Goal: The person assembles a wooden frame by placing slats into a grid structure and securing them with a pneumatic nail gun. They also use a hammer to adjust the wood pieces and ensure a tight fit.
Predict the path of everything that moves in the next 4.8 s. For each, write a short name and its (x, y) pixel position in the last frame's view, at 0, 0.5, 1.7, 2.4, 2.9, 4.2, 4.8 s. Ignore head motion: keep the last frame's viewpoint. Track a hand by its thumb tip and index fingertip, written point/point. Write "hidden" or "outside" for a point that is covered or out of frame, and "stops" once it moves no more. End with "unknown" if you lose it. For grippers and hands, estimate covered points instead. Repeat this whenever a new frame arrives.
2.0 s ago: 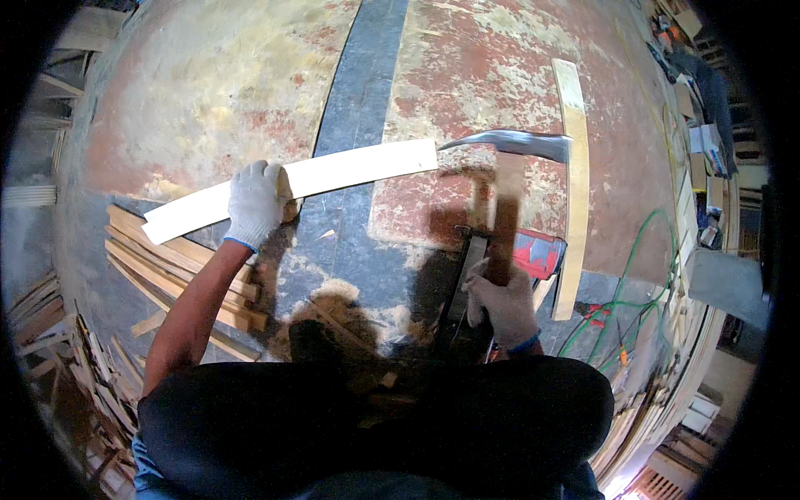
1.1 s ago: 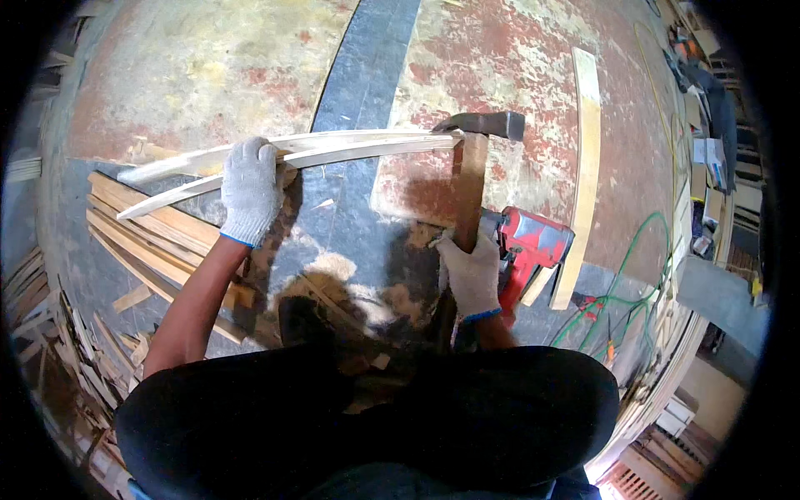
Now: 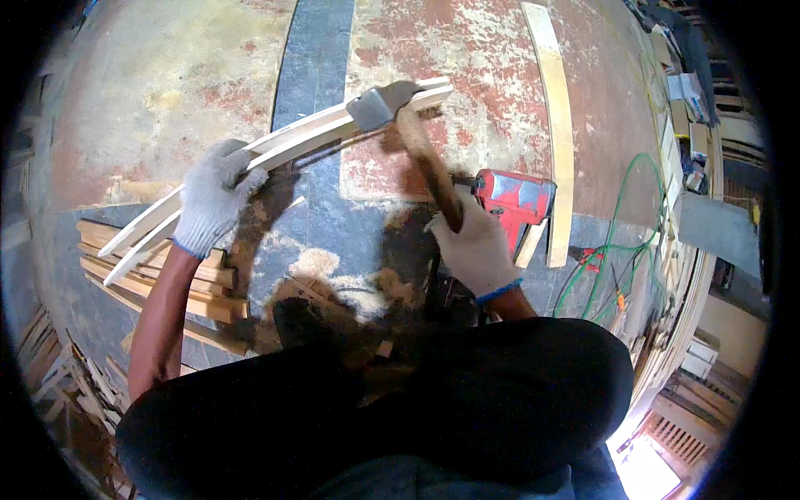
claw hammer with wooden handle: (428, 165) (409, 181) (481, 179) (450, 181) (460, 159) (506, 184) (512, 208)
pale wooden slat: (265, 144) (277, 169) (270, 164) (272, 163) (266, 169) (286, 160) (286, 160)
pale wooden slat: (269, 160) (286, 184) (295, 224) (295, 224) (295, 224) (292, 241) (239, 181)
left hand: (265, 177)/(258, 165) (291, 192)/(287, 176) (295, 197)/(285, 161) (294, 197)/(283, 160) (300, 190)/(291, 177) (299, 249)/(310, 209) (220, 214)/(226, 164)
right hand: (434, 217)/(449, 204) (407, 230)/(420, 232) (441, 207)/(439, 216) (427, 212)/(428, 224) (449, 196)/(457, 192) (495, 220)/(498, 234) (493, 237)/(493, 247)

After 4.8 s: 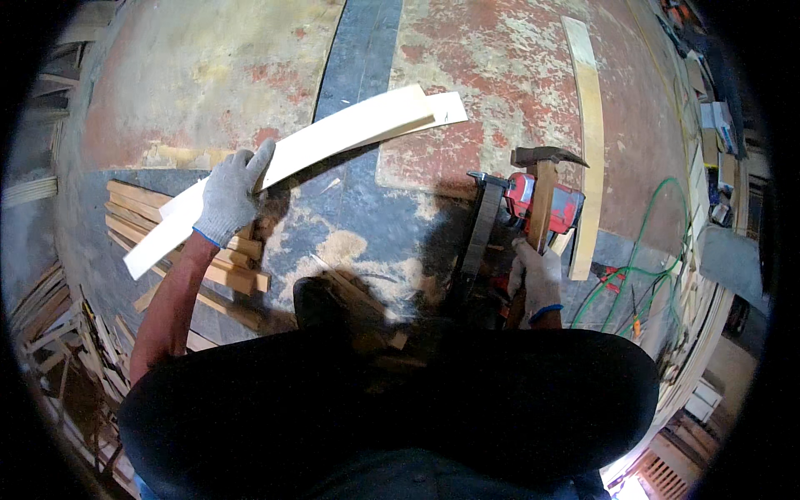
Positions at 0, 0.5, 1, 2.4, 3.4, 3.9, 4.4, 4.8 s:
pale wooden slat: (328, 150) (319, 148) (240, 100) (397, 98) (617, 173) (632, 160) stops
pale wooden slat: (278, 160) (316, 142) (222, 92) (418, 106) (624, 177) (636, 162) stops
yellowish pair of joined wooden slats: (592, 140) (592, 140) (592, 140) (592, 140) (592, 140) (589, 139) (565, 133) (467, 104)
left hand: (256, 186)/(268, 139) (317, 167)/(326, 122) (258, 59)/(266, 50) (475, 166)/(460, 145) (511, 74)/(496, 75) (474, 116)/(459, 121) (567, 122)/(556, 142) (477, 114)/(469, 119)
right hand: (519, 239)/(519, 250) (512, 238)/(513, 250) (515, 238)/(512, 252) (549, 242)/(554, 248) (621, 238)/(618, 238) (574, 235)/(579, 244) (562, 225)/(554, 233) (506, 218)/(506, 215)

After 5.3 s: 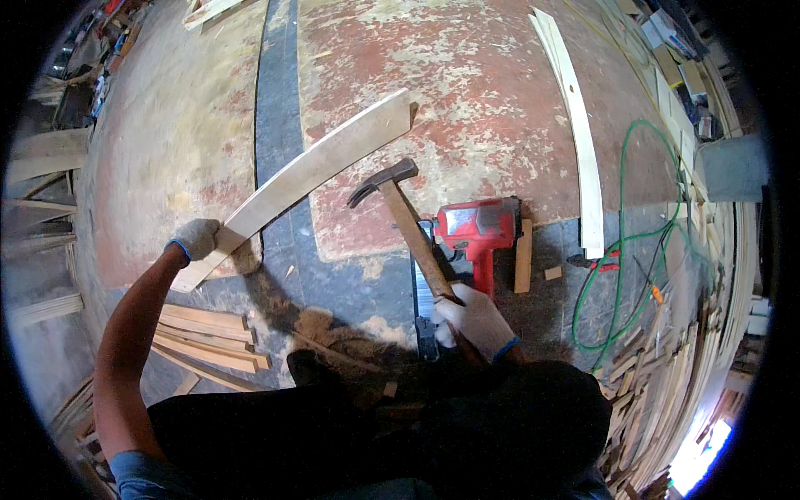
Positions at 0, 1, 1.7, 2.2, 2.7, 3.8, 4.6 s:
claw hammer with wooden handle: (418, 246) (468, 203) (490, 197) (471, 212) (493, 204) (470, 199) (460, 210)
yellowish pair of joined wooden slats: (294, 181) (305, 214) (303, 214) (304, 215) (309, 212) (316, 225) (311, 230)
left hand: (211, 239)/(214, 234) (287, 226)/(287, 213) (286, 225)/(285, 214) (288, 226)/(287, 214) (295, 224)/(294, 208) (300, 240)/(297, 225) (302, 246)/(300, 234)
right hand: (437, 299)/(441, 311) (452, 256)/(454, 262) (460, 247)/(461, 256) (455, 257)/(460, 261) (465, 255)/(471, 252) (467, 252)/(471, 253) (446, 265)/(447, 274)

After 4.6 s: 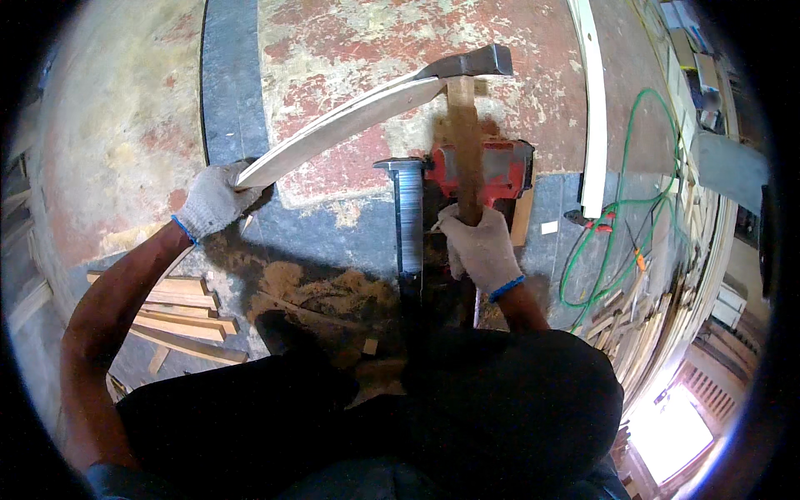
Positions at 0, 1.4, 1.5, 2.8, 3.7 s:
claw hammer with wooden handle: (466, 152) (474, 149) (479, 129) (491, 126) (539, 146)
yellowish pair of joined wooden slats: (272, 166) (268, 190) (266, 170) (288, 159) (133, 188)
left hand: (263, 190)/(260, 174) (259, 208)/(255, 171) (263, 204)/(261, 167) (281, 185)/(268, 165) (79, 118)/(94, 110)
right hand: (443, 216)/(442, 226) (473, 206)/(480, 206) (473, 209)/(481, 209) (492, 195)/(496, 201) (531, 177)/(508, 167)

